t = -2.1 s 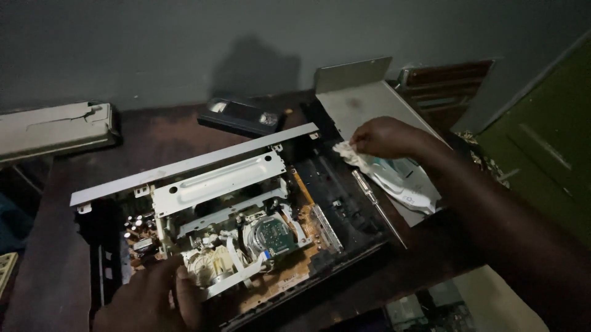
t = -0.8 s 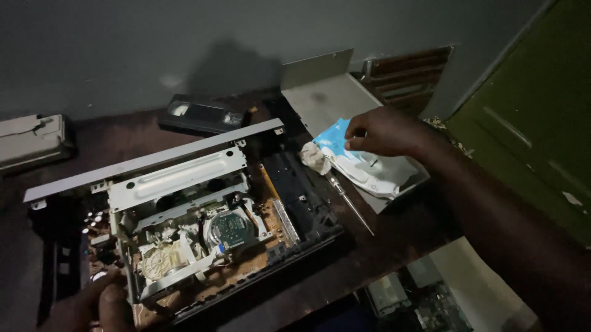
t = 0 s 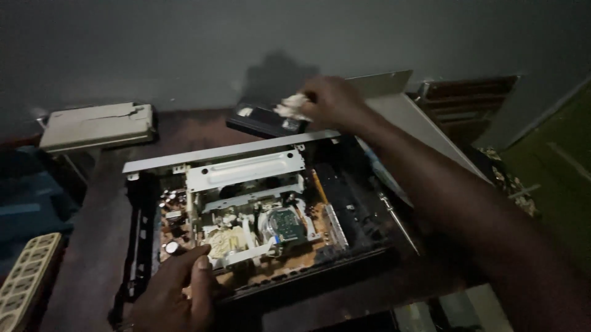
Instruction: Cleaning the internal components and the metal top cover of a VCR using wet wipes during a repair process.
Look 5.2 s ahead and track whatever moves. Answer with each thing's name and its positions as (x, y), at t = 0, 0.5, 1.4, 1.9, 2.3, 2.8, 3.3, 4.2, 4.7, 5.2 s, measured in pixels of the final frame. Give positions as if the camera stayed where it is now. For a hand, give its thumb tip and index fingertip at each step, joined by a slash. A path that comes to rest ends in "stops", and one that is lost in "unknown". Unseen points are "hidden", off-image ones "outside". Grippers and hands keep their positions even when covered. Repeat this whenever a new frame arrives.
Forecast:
crumpled white wet wipe: (292, 107) (245, 135) stops
blue and white wet wipes pack: (380, 170) (380, 170) (417, 148) (281, 80) (177, 97) (168, 111) (179, 119) stops
silver metal VCR top cover: (416, 134) (416, 134) (416, 134) (416, 134) (416, 134) (416, 134) (416, 134) (443, 149) (507, 117) (491, 89)
left hand: (201, 259)/(207, 243) (204, 256)/(212, 245) (247, 247)/(252, 236) (204, 153)/(205, 147) (151, 118)/(156, 116) (164, 119)/(170, 123) (167, 134)/(161, 129) (432, 199)/(423, 188) (524, 197)/(493, 203) (357, 157)/(340, 192)
right hand: (302, 104)/(304, 104) (321, 124)/(317, 119) (436, 132)/(432, 134) (310, 61)/(310, 59) (203, 83)/(202, 76) (221, 88)/(213, 90) (490, 119)/(479, 123) outside outside outside

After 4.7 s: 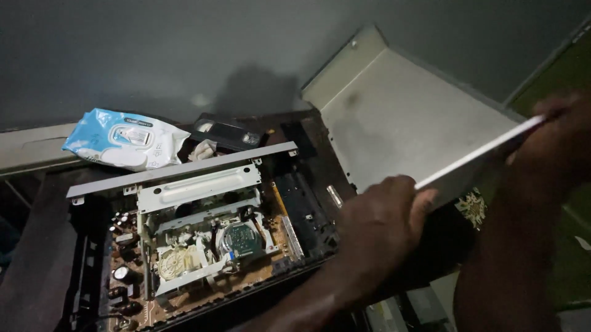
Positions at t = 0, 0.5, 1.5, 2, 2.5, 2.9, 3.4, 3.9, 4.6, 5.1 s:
crumpled white wet wipe: (203, 150) (203, 150) hidden hidden hidden hidden (340, 76) (259, 110) (149, 192) (113, 206)
silver metal VCR top cover: (416, 124) (378, 104) (225, 198) (176, 179) (152, 169) (196, 176) (213, 194) (224, 214) (232, 205) (250, 201)
left hand: (433, 193)/(414, 200) (272, 166)/(268, 199) (50, 275)/(43, 240) unknown
right hand: (570, 98)/(549, 104) (513, 66)/(541, 47) (319, 169)/(327, 142) (345, 108)/(330, 122) (253, 133)/(252, 121) (251, 118)/(253, 116) (373, 87)/(371, 82) (274, 110)/(272, 105) (172, 212)/(155, 204) (122, 201)/(124, 207)

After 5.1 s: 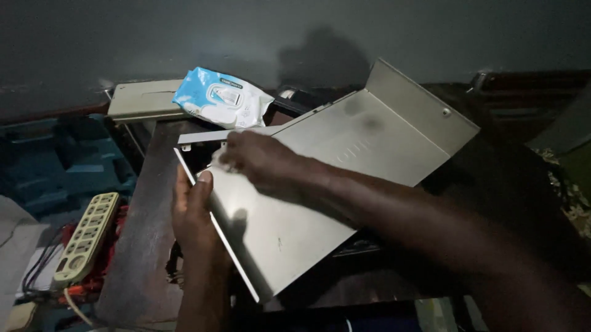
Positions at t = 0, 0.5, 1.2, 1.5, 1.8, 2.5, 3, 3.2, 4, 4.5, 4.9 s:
crumpled white wet wipe: (222, 160) (330, 217) (348, 158) (314, 172) (327, 154) (341, 112) (199, 165) (211, 181) (266, 254) (206, 156) (264, 278)
silver metal VCR top cover: (328, 175) (315, 179) (313, 178) (313, 178) (313, 179) (312, 182) (325, 179) (328, 177) (323, 182) (340, 183) (331, 182)
left hand: (212, 175)/(185, 162) (210, 175)/(192, 152) (217, 179)/(199, 160) (210, 175)/(192, 153) (210, 175)/(191, 152) (212, 173)/(196, 156) (211, 166)/(189, 157) (203, 168)/(181, 163) (201, 169)/(181, 164) (211, 172)/(187, 157) (206, 170)/(186, 154)
right hand: (228, 158)/(226, 163) (348, 228)/(328, 220) (360, 175)/(360, 174) (324, 198)/(311, 178) (334, 169)/(325, 154) (360, 127)/(353, 127) (204, 191)/(201, 186) (216, 210)/(213, 209) (273, 253)/(263, 243) (202, 171)/(195, 154) (261, 274)/(256, 280)

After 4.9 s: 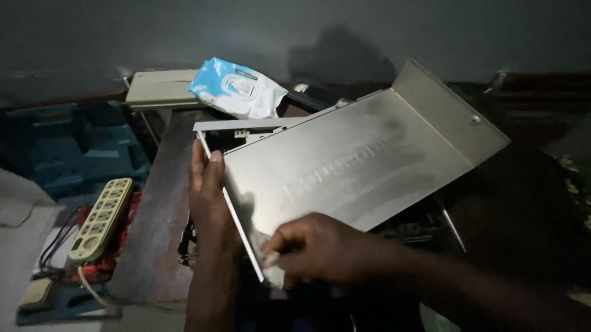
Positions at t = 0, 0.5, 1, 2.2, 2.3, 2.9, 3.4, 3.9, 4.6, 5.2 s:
crumpled white wet wipe: (271, 263) (263, 238) (378, 76) (440, 115) (443, 114) (397, 146) (329, 124) (363, 89) (293, 182) (272, 259)
silver metal VCR top cover: (340, 173) (334, 174) (324, 175) (326, 175) (326, 176) (321, 174) stops
right hand: (268, 259)/(262, 265) (270, 258)/(267, 258) (376, 74)/(380, 84) (459, 116)/(444, 126) (459, 121)/(444, 123) (410, 170)/(406, 160) (340, 145)/(329, 136) (372, 96)/(373, 111) (294, 182)/(300, 192) (280, 269)/(277, 270)

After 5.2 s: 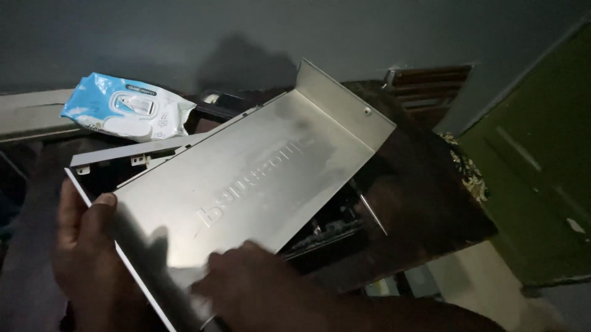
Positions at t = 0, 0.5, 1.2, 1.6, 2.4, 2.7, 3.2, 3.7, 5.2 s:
crumpled white wet wipe: (203, 300) (352, 135) (299, 85) (356, 108) (297, 92) (345, 127) (340, 104) hidden hidden
right hand: (214, 309)/(212, 310) (355, 146)/(355, 149) (305, 84)/(302, 79) (365, 108)/(358, 117) (310, 103)/(311, 110) (354, 140)/(360, 145) (349, 121)/(351, 128) (298, 69)/(297, 69) (159, 248)/(157, 243)

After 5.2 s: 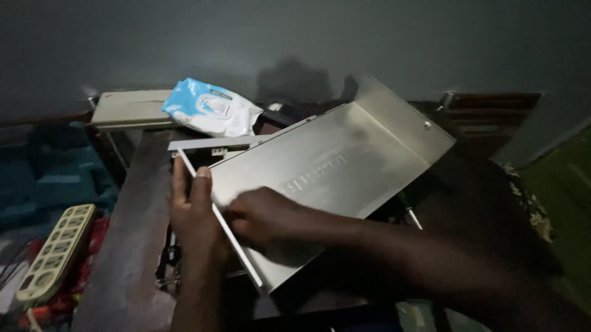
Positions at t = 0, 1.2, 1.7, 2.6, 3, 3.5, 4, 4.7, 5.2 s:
crumpled white wet wipe: hidden (206, 158) (259, 264) (208, 162) (270, 295) (303, 244) (319, 217) (389, 155) (271, 234)
silver metal VCR top cover: (312, 183) (339, 185) (325, 183) (331, 184) (325, 186) stops
left hand: (205, 168)/(177, 156) (203, 164)/(183, 151) (208, 167)/(192, 153) (210, 165)/(186, 152) (215, 165)/(190, 151) (223, 167)/(193, 149) (214, 170)/(194, 152) stops
right hand: (228, 224)/(225, 221) (208, 183)/(195, 174) (261, 279)/(259, 276) (218, 180)/(217, 183) (267, 273)/(259, 277) (317, 247)/(329, 248) (335, 221)/(328, 199) (401, 166)/(401, 161) (286, 240)/(275, 235)

